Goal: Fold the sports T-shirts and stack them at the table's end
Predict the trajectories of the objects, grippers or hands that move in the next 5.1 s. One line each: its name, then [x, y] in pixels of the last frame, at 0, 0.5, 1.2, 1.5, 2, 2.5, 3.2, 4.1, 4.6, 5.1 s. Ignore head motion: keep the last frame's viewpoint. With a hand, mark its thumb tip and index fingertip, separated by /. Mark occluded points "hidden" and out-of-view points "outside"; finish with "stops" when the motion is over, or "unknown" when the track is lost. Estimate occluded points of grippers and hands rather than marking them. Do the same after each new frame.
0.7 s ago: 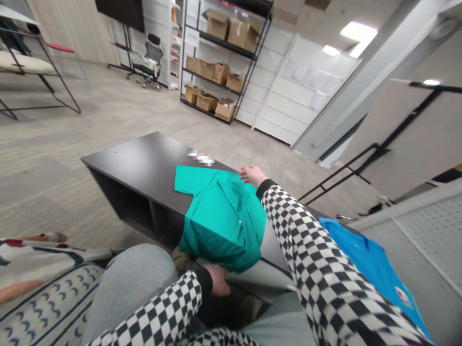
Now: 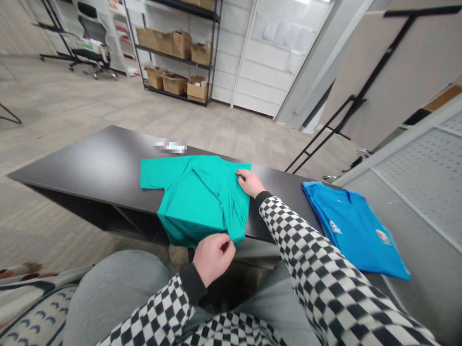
teal green T-shirt: [204, 199] [206, 201] [205, 200] [213, 200] [211, 199] [213, 200] [212, 199] [209, 200] [223, 208] [218, 205]
left hand: [230, 241]/[226, 253] [238, 239]/[238, 240] [221, 260]/[215, 262] [219, 200]/[220, 201] [198, 190]/[205, 191] [213, 203]/[215, 200] [212, 201]/[214, 193] [168, 162]/[165, 156] [255, 196]/[251, 177] [214, 164]/[214, 162]
right hand: [239, 178]/[234, 174] [240, 177]/[234, 173] [243, 178]/[237, 172] [245, 175]/[241, 172] [245, 173]/[243, 168] [244, 173]/[242, 170] [242, 172]/[244, 167] [242, 172]/[243, 167] [253, 169]/[248, 164] [245, 167]/[242, 175]

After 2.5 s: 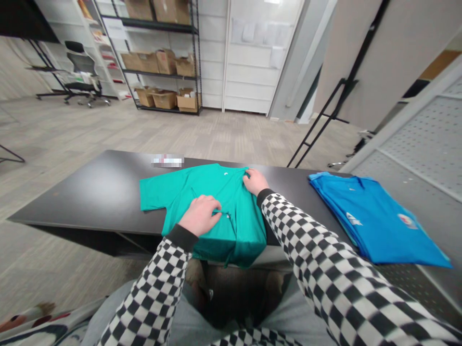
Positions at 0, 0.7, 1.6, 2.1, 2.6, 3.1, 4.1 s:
teal green T-shirt: [219, 210] [217, 208] [215, 210] [230, 216] [225, 213] stops
left hand: [219, 213]/[220, 210] [217, 211]/[218, 202] [166, 179]/[162, 173] [260, 199]/[253, 179] [214, 173]/[213, 170] [205, 170]/[206, 172] [207, 163]/[210, 160]
right hand: [245, 176]/[243, 173] [243, 176]/[245, 170] [243, 176]/[244, 170] [254, 170]/[248, 166] [245, 170]/[244, 178] [245, 181]/[248, 190] [247, 188]/[248, 188]

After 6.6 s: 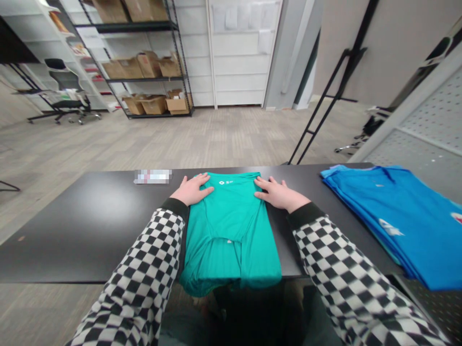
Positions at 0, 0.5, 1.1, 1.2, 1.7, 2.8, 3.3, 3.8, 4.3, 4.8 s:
teal green T-shirt: [231, 231] [231, 230] [231, 226] [229, 227] [231, 234] [233, 233] [231, 246] [232, 244] stops
left hand: [212, 188]/[212, 177] [214, 186]/[212, 174] [225, 191]/[224, 178] [212, 187]/[213, 177] [180, 296]/[174, 288] [198, 280]/[195, 291] [193, 274]/[196, 259] [196, 267]/[198, 265] [194, 271]/[197, 259] [198, 269]/[193, 268]
right hand: [255, 193]/[252, 181] [258, 188]/[253, 178] [238, 192]/[239, 178] [238, 191]/[239, 178] [238, 191]/[239, 178] [250, 181]/[251, 175] [225, 247]/[218, 245] [218, 299]/[223, 292] [216, 296]/[208, 284] [229, 282]/[222, 277]

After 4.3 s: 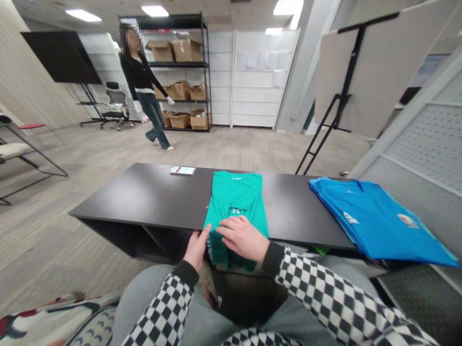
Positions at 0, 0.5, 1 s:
left hand: [210, 224]/[211, 224] [212, 226]/[207, 230] [220, 233]/[212, 240]
right hand: [223, 240]/[218, 233] [232, 233]/[228, 232] [230, 238]/[227, 232]

